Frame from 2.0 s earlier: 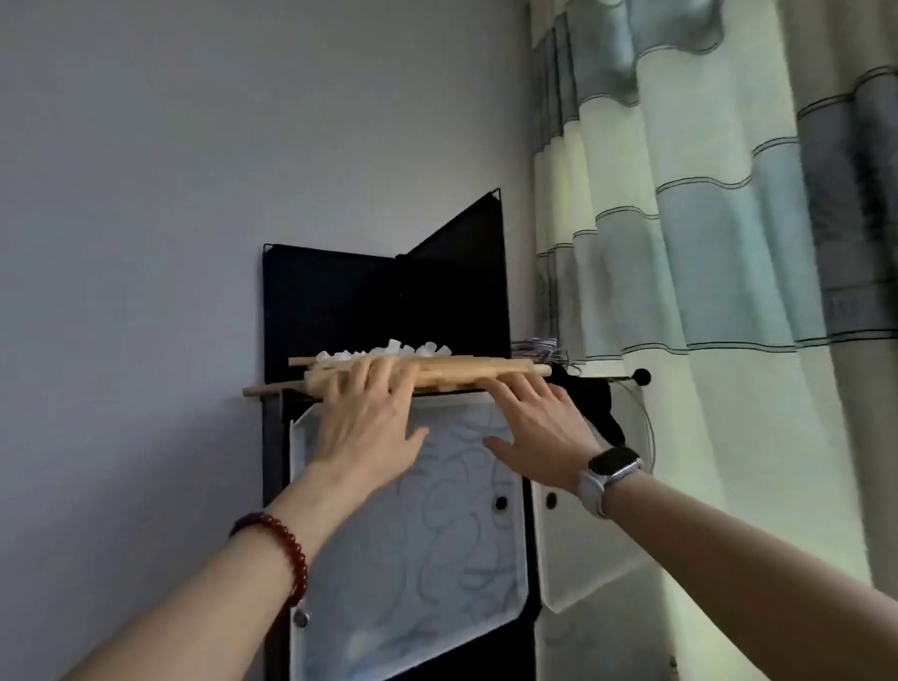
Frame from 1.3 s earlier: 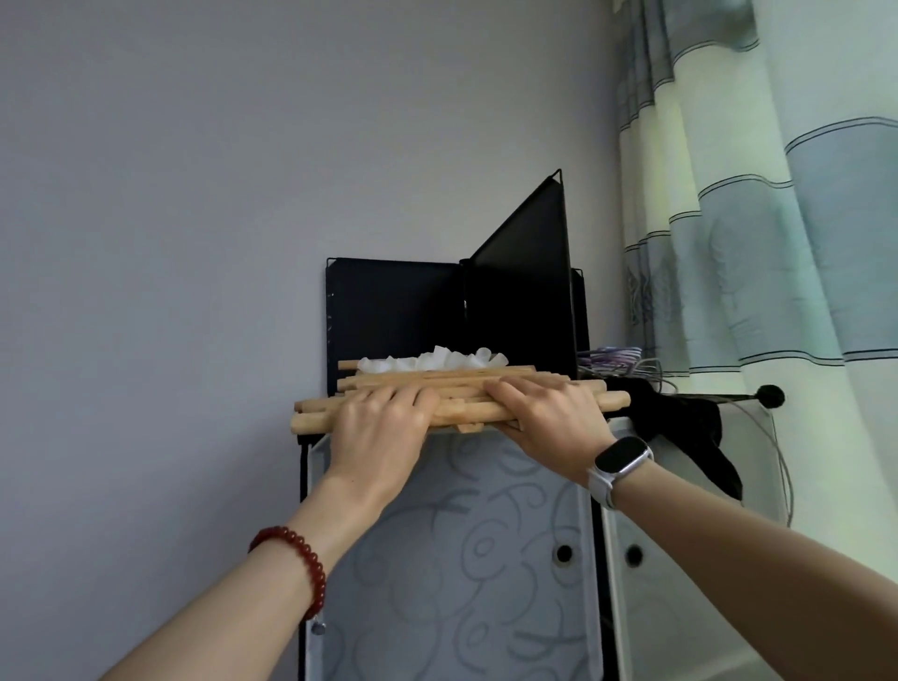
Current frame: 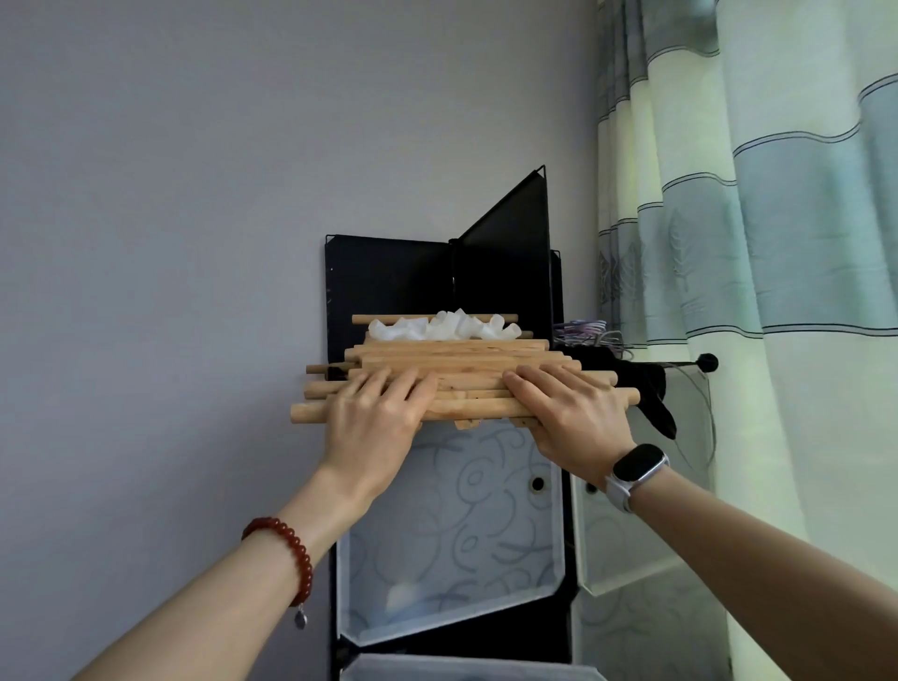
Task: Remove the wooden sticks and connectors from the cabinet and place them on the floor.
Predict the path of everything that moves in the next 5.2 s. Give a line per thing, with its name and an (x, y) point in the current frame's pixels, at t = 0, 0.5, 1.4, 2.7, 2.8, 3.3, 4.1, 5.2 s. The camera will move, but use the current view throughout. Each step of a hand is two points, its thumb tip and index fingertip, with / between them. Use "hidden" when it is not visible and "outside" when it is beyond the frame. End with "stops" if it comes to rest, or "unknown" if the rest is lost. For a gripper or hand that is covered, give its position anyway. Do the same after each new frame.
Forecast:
slatted wooden panels: (452, 376) (397, 402) hidden hidden hidden hidden hidden hidden
bundle of short wooden sticks: (456, 357) (410, 379) hidden hidden hidden hidden hidden hidden
bunch of white plastic connectors: (443, 329) (373, 333) hidden hidden hidden hidden hidden hidden
left hand: (399, 414)/(423, 382) (312, 447)/(346, 411) unknown
right hand: (533, 415)/(515, 381) (531, 466)/(488, 424) unknown

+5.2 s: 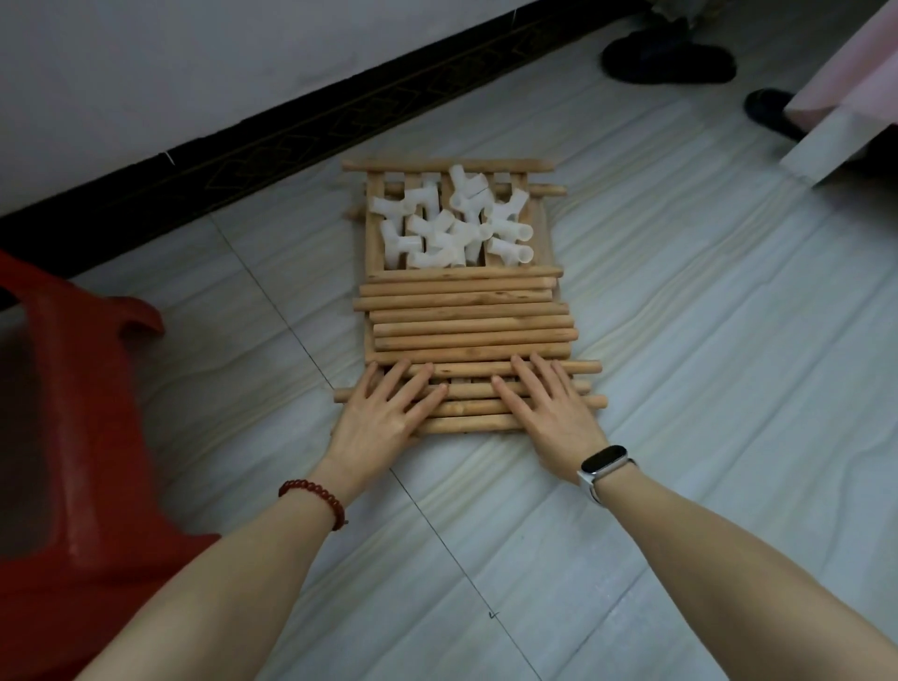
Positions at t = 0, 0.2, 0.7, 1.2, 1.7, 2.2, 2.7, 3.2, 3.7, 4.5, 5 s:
slatted wooden panels: (460, 292) (477, 278) (477, 278) (477, 278) hidden hidden hidden hidden hidden hidden hidden
bunch of white plastic connectors: (449, 225) (465, 212) (465, 212) (465, 212) hidden hidden hidden hidden hidden hidden hidden
left hand: (401, 445)/(427, 393) (423, 427)/(442, 379) (310, 240)/(303, 232) unknown
right hand: (559, 416)/(508, 376) (547, 418)/(497, 375) (554, 304)/(511, 310) unknown

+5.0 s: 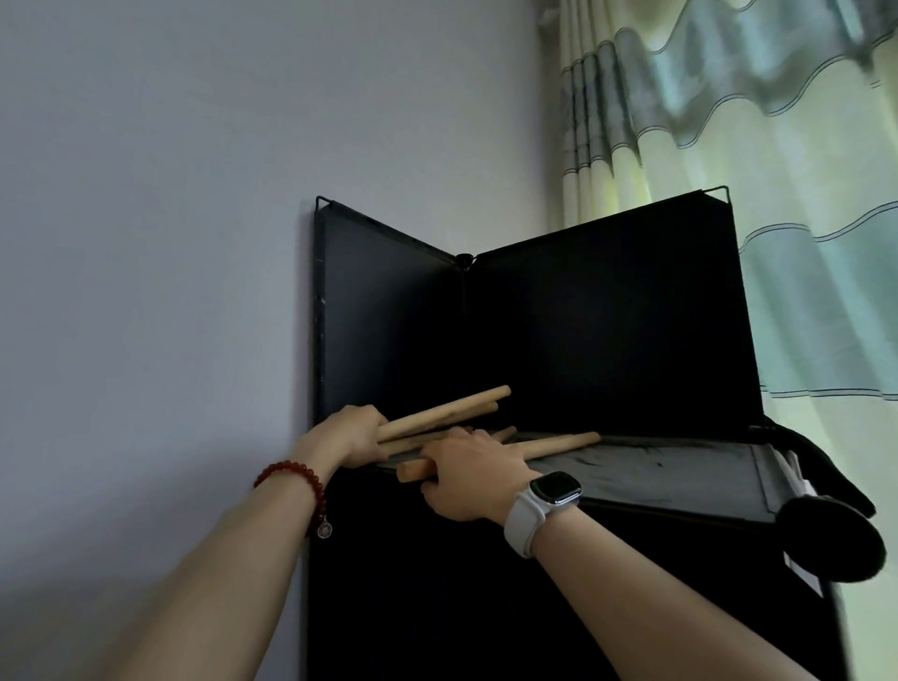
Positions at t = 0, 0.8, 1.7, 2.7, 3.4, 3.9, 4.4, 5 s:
handful of wooden sticks: (421, 423) (346, 402) (320, 359) (317, 391) (691, 324) hidden hidden hidden
handful of wooden sticks: (505, 455) (467, 453) (481, 454) (475, 465) (635, 463) outside hidden hidden
left hand: (386, 450)/(386, 445) (302, 465)/(295, 450) (263, 421)/(250, 371) (304, 495)/(293, 472) outside unknown
right hand: (425, 480)/(427, 459) (409, 481)/(424, 471) (419, 466)/(441, 459) (467, 493)/(445, 489) outside unknown

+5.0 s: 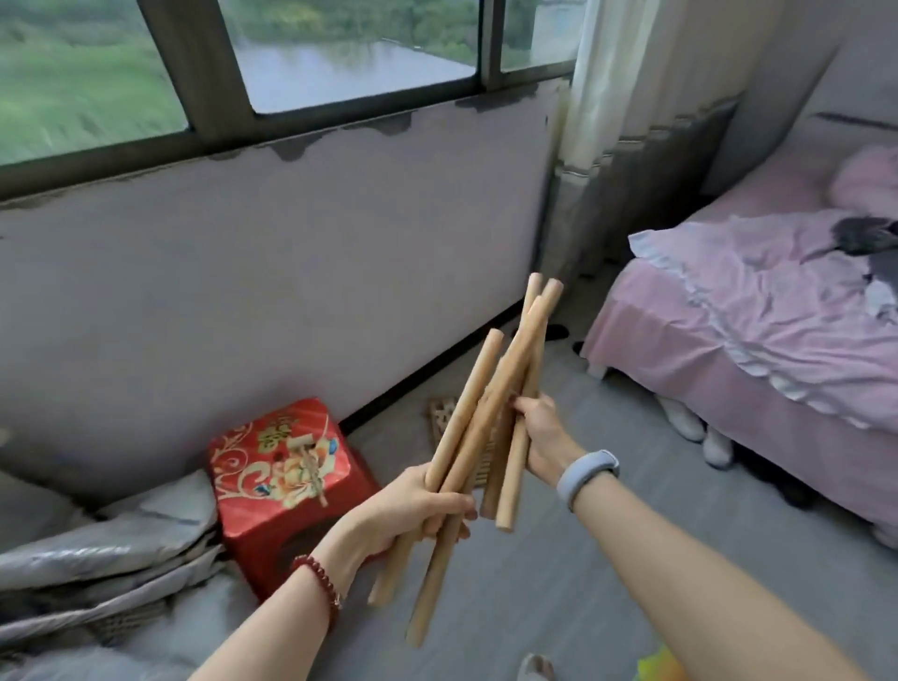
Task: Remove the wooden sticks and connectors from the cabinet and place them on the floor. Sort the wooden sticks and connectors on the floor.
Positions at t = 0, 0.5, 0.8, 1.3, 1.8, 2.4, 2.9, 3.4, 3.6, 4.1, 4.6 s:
handful of wooden sticks: (456, 456) (512, 372) (487, 356) (509, 403) (516, 428) (520, 415) stops
handful of wooden sticks: (519, 414) (562, 329) (568, 318) (546, 383) (533, 419) stops
small wooden mallet: (310, 465) (310, 465) (310, 465) (310, 465) (310, 465) (310, 465) (310, 465) (310, 465) (310, 465) (315, 441) (444, 391)
left hand: (478, 504)/(466, 490) (539, 348)/(543, 363) (500, 343)/(497, 345) (517, 381)/(514, 390) (523, 426)/(514, 419) (520, 426)/(517, 421) (474, 394)/(470, 394) (338, 458)/(325, 460) (300, 477)/(280, 473) (299, 485)/(282, 483) (408, 399)/(432, 403)
right hand: (506, 394)/(496, 385) (542, 315)/(549, 314) (555, 314)/(564, 305) (538, 379)/(539, 371) (526, 417)/(532, 408) (526, 419)/(519, 409) (496, 393)/(490, 399) (371, 415)/(366, 423) (311, 446)/(320, 448) (318, 443)/(322, 445) (444, 395)/(449, 402)

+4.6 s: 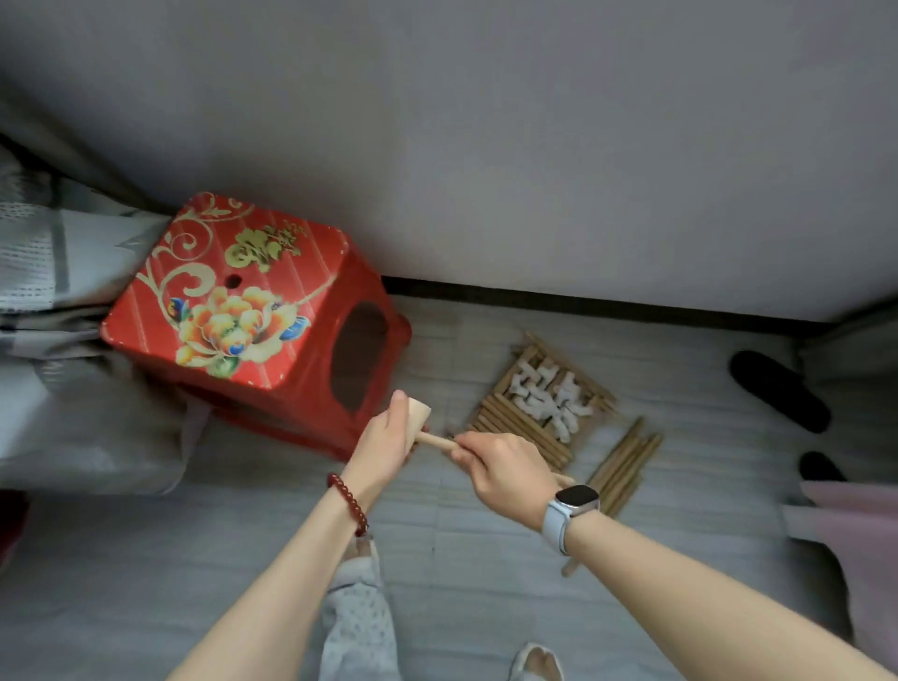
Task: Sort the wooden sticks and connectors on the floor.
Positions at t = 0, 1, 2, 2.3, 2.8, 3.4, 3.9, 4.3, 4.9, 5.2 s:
bundle of short wooden sticks: (505, 425) (505, 425) (511, 452) (505, 468) (514, 477) (498, 490) (404, 516) (388, 519) (392, 519) (413, 499)
small wooden mallet: (452, 445) (623, 556) (623, 541) stops
left hand: (400, 384)/(430, 431) (514, 512)/(511, 493) (498, 491)/(494, 462) (491, 497)/(483, 465) (487, 498)/(470, 465) (498, 486)/(490, 481) (405, 492)/(395, 489) (389, 498)/(366, 478) (433, 483)/(425, 458) (497, 465)/(484, 431)
right hand: (454, 443)/(459, 457) (622, 559)/(624, 557) (512, 466)/(532, 437) (506, 484)/(520, 467) (506, 485)/(511, 474) (500, 497)/(502, 484) (411, 526)/(405, 496) (409, 510)/(405, 486) (464, 474)/(453, 467) (518, 448)/(531, 416)

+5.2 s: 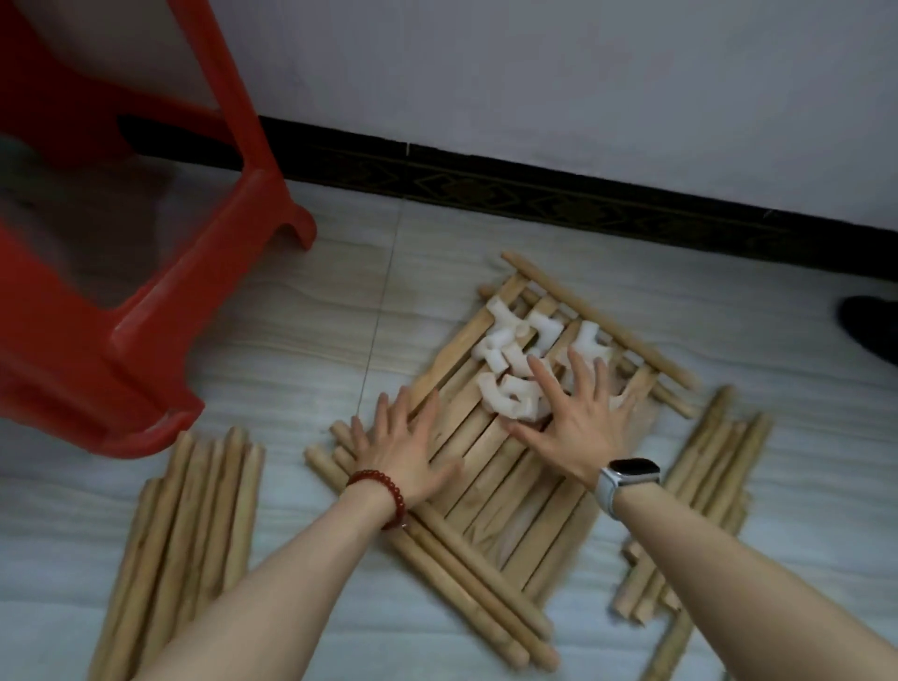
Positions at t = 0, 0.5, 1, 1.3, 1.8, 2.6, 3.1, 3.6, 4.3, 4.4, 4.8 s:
bunch of white plastic connectors: (522, 365) (521, 419) (532, 415) (548, 450) (555, 465) (458, 418) (348, 426) stops
white plastic connector: hidden hidden hidden hidden hidden (462, 505) (462, 505) (469, 500) (357, 423) (359, 427) (348, 424)
small cluster of white connectors: hidden hidden hidden hidden hidden (545, 572) (545, 572) (540, 555) (558, 577) (556, 569) (441, 467)
left hand: (460, 457)/(435, 389) (491, 469)/(480, 375) (493, 439)/(507, 381) (490, 463)/(508, 421) (518, 495)/(546, 419) (394, 418)/(410, 387) (337, 444)/(319, 378) (467, 512)/(484, 479) (354, 461)/(373, 415) (355, 470)/(376, 418) (358, 449)/(353, 423)
right hand: (505, 418)/(531, 354) (511, 471)/(516, 419) (534, 468)/(526, 421) (546, 491)/(537, 445) (551, 487)/(544, 438) (458, 428)/(451, 382) (402, 422)/(387, 377) (512, 598)/(501, 521) (555, 594)/(534, 556) (556, 575)/(527, 535) (420, 439)/(433, 405)

